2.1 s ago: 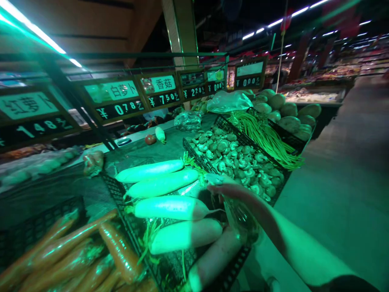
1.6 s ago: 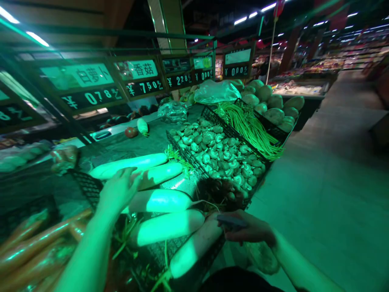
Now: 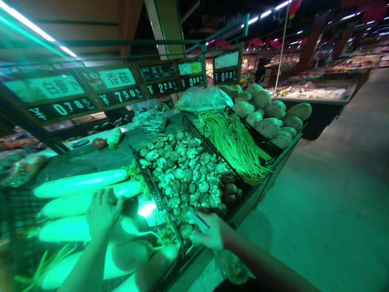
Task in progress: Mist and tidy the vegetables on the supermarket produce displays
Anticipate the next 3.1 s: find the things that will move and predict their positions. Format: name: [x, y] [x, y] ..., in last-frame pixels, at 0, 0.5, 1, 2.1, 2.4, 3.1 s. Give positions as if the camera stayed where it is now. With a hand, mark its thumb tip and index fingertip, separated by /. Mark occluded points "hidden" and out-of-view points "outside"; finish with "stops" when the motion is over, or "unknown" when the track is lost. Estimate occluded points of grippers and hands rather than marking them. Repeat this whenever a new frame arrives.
clear spray bottle with blue-gray trigger head: [224, 255] [240, 228] [223, 220] [210, 191] [189, 200] [175, 184]
right hand: [192, 238]/[193, 224] [211, 203]/[213, 201] [198, 197]/[200, 194] [183, 172]/[189, 169] [158, 184]/[165, 180] [142, 174]/[150, 169]

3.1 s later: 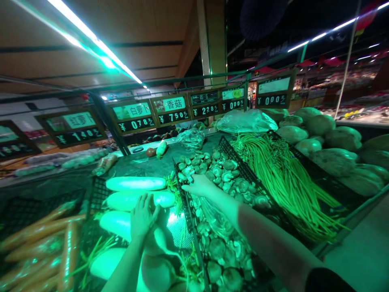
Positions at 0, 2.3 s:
clear spray bottle with blue-gray trigger head: [210, 207] [268, 196]
right hand: [182, 188]/[188, 184] [237, 176]/[239, 175]

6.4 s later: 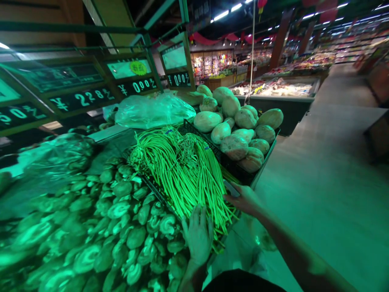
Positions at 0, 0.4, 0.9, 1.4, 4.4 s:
clear spray bottle with blue-gray trigger head: [254, 222] [224, 227] [209, 209] [223, 185] [298, 199]
left hand: [207, 218]/[205, 208] [207, 220]/[206, 212] [208, 219]/[205, 211] [208, 217]/[207, 211] [222, 190]/[215, 184]
right hand: [223, 196]/[228, 195] [194, 205]/[199, 200] [183, 196]/[188, 191] [199, 163]/[204, 163] [271, 185]/[269, 183]

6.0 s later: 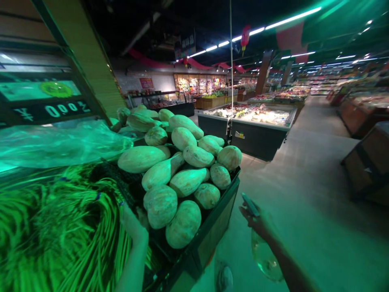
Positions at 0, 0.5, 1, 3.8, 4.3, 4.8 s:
clear spray bottle with blue-gray trigger head: [262, 243] [203, 254] [251, 202] [257, 181] [255, 185] [267, 175]
right hand: [238, 208]/[240, 209] [165, 263]/[169, 231] [228, 179]/[231, 178] [242, 160]/[240, 160] [237, 171]/[235, 170] [250, 167]/[244, 164]

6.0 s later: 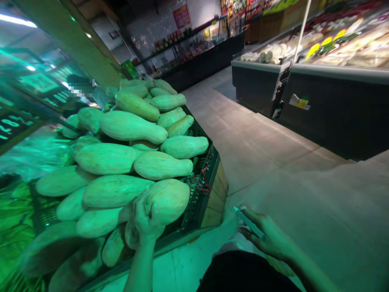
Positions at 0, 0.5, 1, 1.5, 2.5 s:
clear spray bottle with blue-gray trigger head: [267, 247] [245, 185] [239, 156] [220, 158] [225, 145]
left hand: [155, 203]/[149, 192] [150, 193]/[147, 188] [151, 188]/[149, 192] [151, 188]/[149, 191] [153, 183]/[150, 189]
right hand: [242, 229]/[239, 225] [225, 188]/[220, 186] [222, 162]/[216, 163] [215, 161]/[205, 162] [204, 149]/[198, 148]

